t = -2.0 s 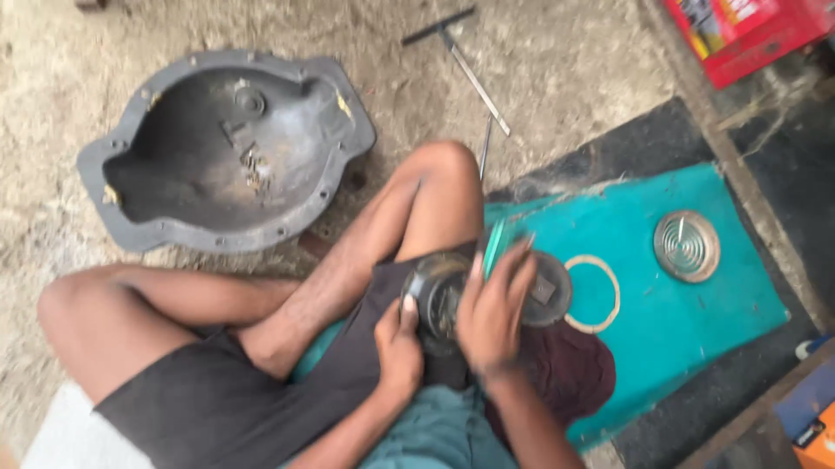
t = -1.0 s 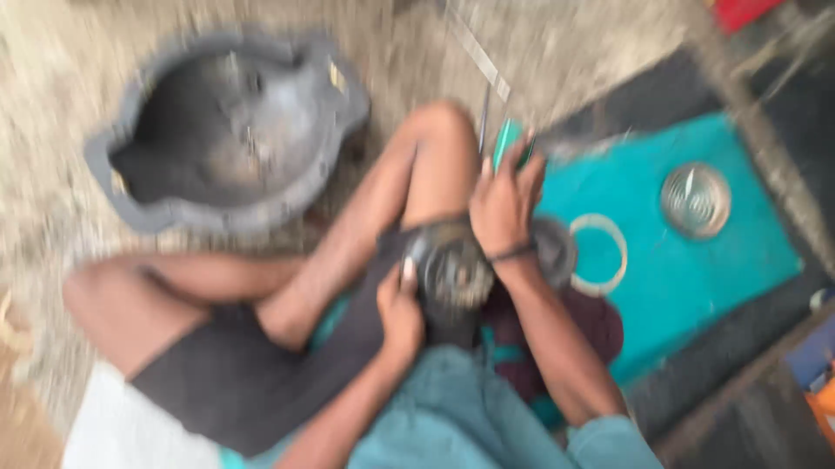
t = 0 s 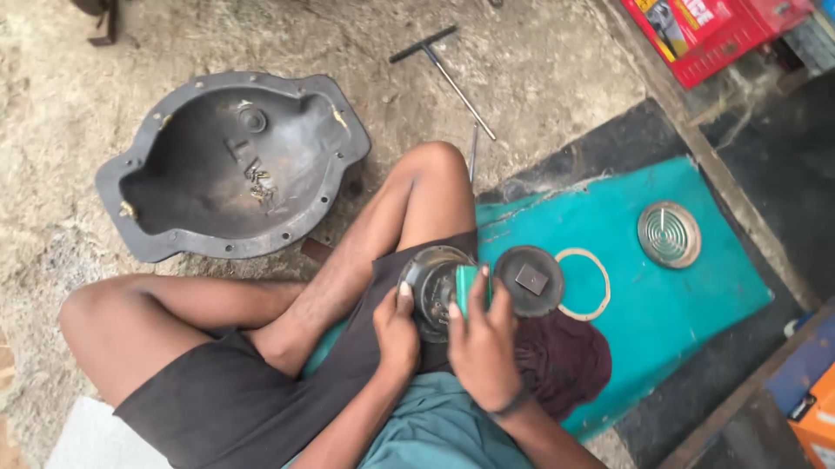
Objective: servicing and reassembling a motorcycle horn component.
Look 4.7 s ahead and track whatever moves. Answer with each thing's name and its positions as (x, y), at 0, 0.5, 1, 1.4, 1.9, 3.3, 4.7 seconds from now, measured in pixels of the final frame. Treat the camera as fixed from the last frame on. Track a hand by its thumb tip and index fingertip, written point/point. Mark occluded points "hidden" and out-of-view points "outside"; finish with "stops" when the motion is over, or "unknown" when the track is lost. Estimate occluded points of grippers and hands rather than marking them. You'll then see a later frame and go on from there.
round black metal horn body: (436, 289) (440, 312) (434, 279) (433, 276) (432, 286) (427, 288) (409, 346)
green wire brush: (471, 292) (512, 201) (495, 281) (509, 267) (512, 278) (524, 217) (522, 318)
left hand: (405, 281)/(419, 277) (402, 294)/(407, 287) (391, 271)/(399, 287) (385, 265)/(401, 279) (387, 269)/(398, 273) (376, 284)/(397, 274) (360, 354)/(363, 378)
right hand: (452, 309)/(483, 268) (504, 207)/(524, 179) (492, 277)/(520, 253) (507, 256)/(524, 238) (511, 267)/(543, 248) (523, 212)/(561, 206) (521, 304)/(533, 281)

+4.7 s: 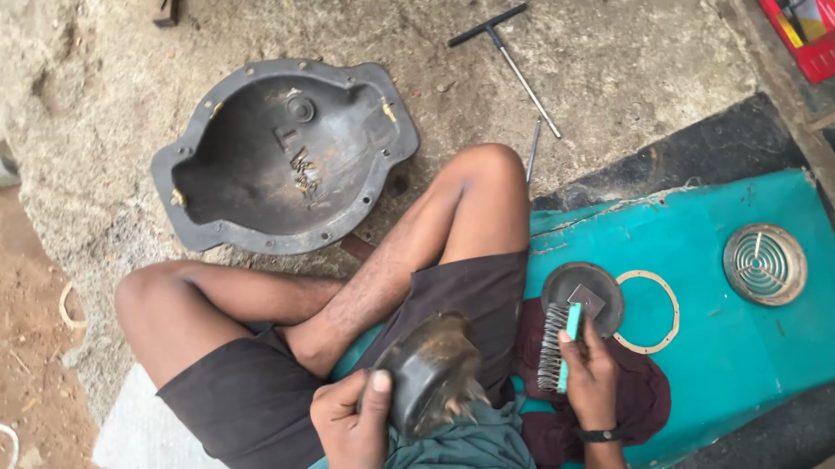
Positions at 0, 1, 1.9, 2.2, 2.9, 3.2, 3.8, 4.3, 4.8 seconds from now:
round black metal horn body: (429, 375) (382, 365) (381, 401) (394, 399) (403, 390) (493, 393) (478, 394) (462, 389) (460, 383)
green wire brush: (562, 347) (525, 340) (527, 347) stops
dark metal diaphragm disc: (583, 300) (583, 300) (583, 300) (583, 300) (583, 300) (589, 312) (605, 371) (499, 392) (478, 398)
left hand: (376, 377)/(378, 401) (363, 380)/(358, 373) (358, 360)/(363, 377) (370, 349)/(376, 371) (379, 452)/(382, 419) (458, 450)/(478, 428) (420, 449)/(464, 408) (435, 447)/(439, 353) (447, 418)/(435, 355)
right hand: (563, 336)/(580, 311) (515, 349)/(535, 314) (384, 415)/(366, 371) (415, 414)/(402, 372) (595, 316)/(655, 296) (574, 312)/(647, 277) (617, 366)/(630, 358) (448, 430)/(461, 401) (487, 403)/(530, 345)

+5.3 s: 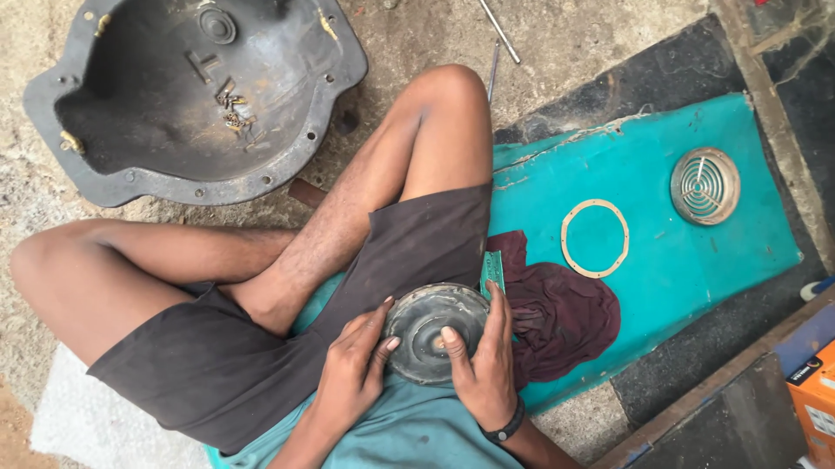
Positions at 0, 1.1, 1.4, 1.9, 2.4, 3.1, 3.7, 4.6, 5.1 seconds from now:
dark metal diaphragm disc: (437, 335) (436, 337) (434, 339) (433, 336) (433, 339) (433, 341) (433, 341) (409, 316) (389, 315)
left hand: (395, 340)/(388, 300) (393, 333)/(391, 296) (391, 321)/(397, 289) (395, 307)/(403, 292) (400, 305)/(406, 296) (397, 312)/(408, 299) (395, 311)/(408, 298) (336, 285)/(356, 257) (363, 331)/(365, 272)
right hand: (447, 330)/(496, 284) (472, 328)/(481, 290) (467, 332)/(473, 291) (467, 339)/(474, 294) (468, 344)/(471, 296) (468, 345)/(474, 301) (469, 342)/(475, 300) (446, 291)/(443, 252) (418, 283)/(409, 250)

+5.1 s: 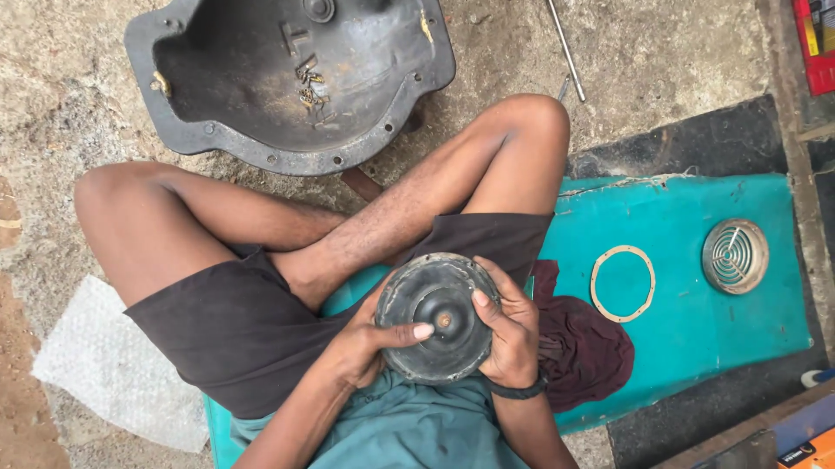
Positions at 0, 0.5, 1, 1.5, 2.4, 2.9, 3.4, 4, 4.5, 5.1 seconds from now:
left hand: (425, 329)/(428, 271) (438, 327)/(427, 272) (428, 357)/(425, 260) (407, 368)/(422, 278) (419, 364)/(393, 289) (403, 350)/(397, 305) (403, 352)/(395, 306) (407, 361)/(377, 292) stops
right hand: (477, 293)/(473, 259) (473, 292)/(473, 259) (476, 292)/(477, 260) (473, 299)/(475, 263) (465, 300)/(465, 268) (462, 300)/(463, 267) stops

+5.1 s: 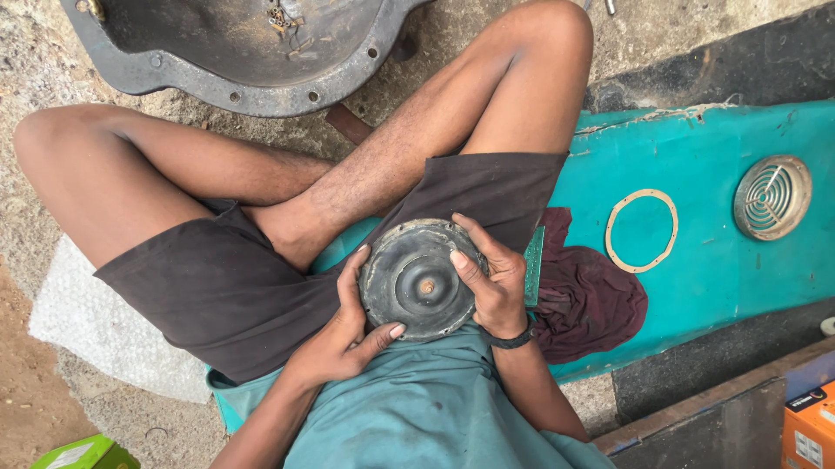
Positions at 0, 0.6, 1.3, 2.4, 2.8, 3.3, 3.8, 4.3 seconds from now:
dark metal diaphragm disc: (423, 280) (422, 278) (421, 274) (412, 279) (390, 277) (395, 277) (406, 277) (408, 277)
round metal horn grille: (772, 198) (772, 198) (772, 198) (772, 198) (772, 198) (776, 219) (581, 203) (609, 197)
left hand: (401, 328)/(361, 249) (406, 343)/(360, 245) (411, 340)/(359, 236) (401, 344)/(357, 236) (378, 337)/(335, 233) (385, 338)/(339, 231) (395, 341)/(352, 232) (397, 341)/(354, 231)
right hand: (454, 258)/(459, 218) (453, 253)/(457, 217) (449, 249)/(453, 214) (652, 239)/(658, 218) (730, 243)/(764, 244) (733, 230)/(746, 233) (579, 245)/(578, 236) (579, 242)/(592, 235)

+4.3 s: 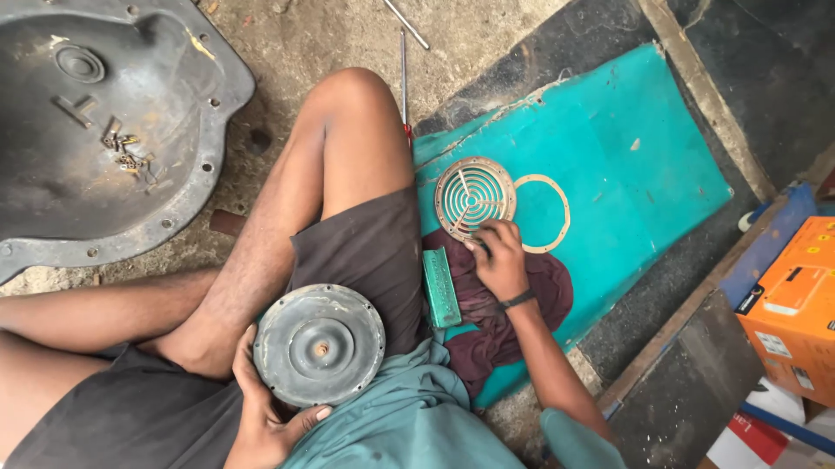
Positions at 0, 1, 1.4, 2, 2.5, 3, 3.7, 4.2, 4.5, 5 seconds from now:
beige gasket ring: (535, 214) (562, 209) (473, 200) stops
right hand: (471, 245)/(477, 235) (583, 244)/(584, 238) (510, 223)/(506, 228) (511, 218)/(514, 219) (513, 214)/(517, 216) (510, 221)/(510, 224) (506, 218)/(517, 222) (458, 199)/(476, 168) (457, 198)/(475, 164) (485, 201)/(511, 177)

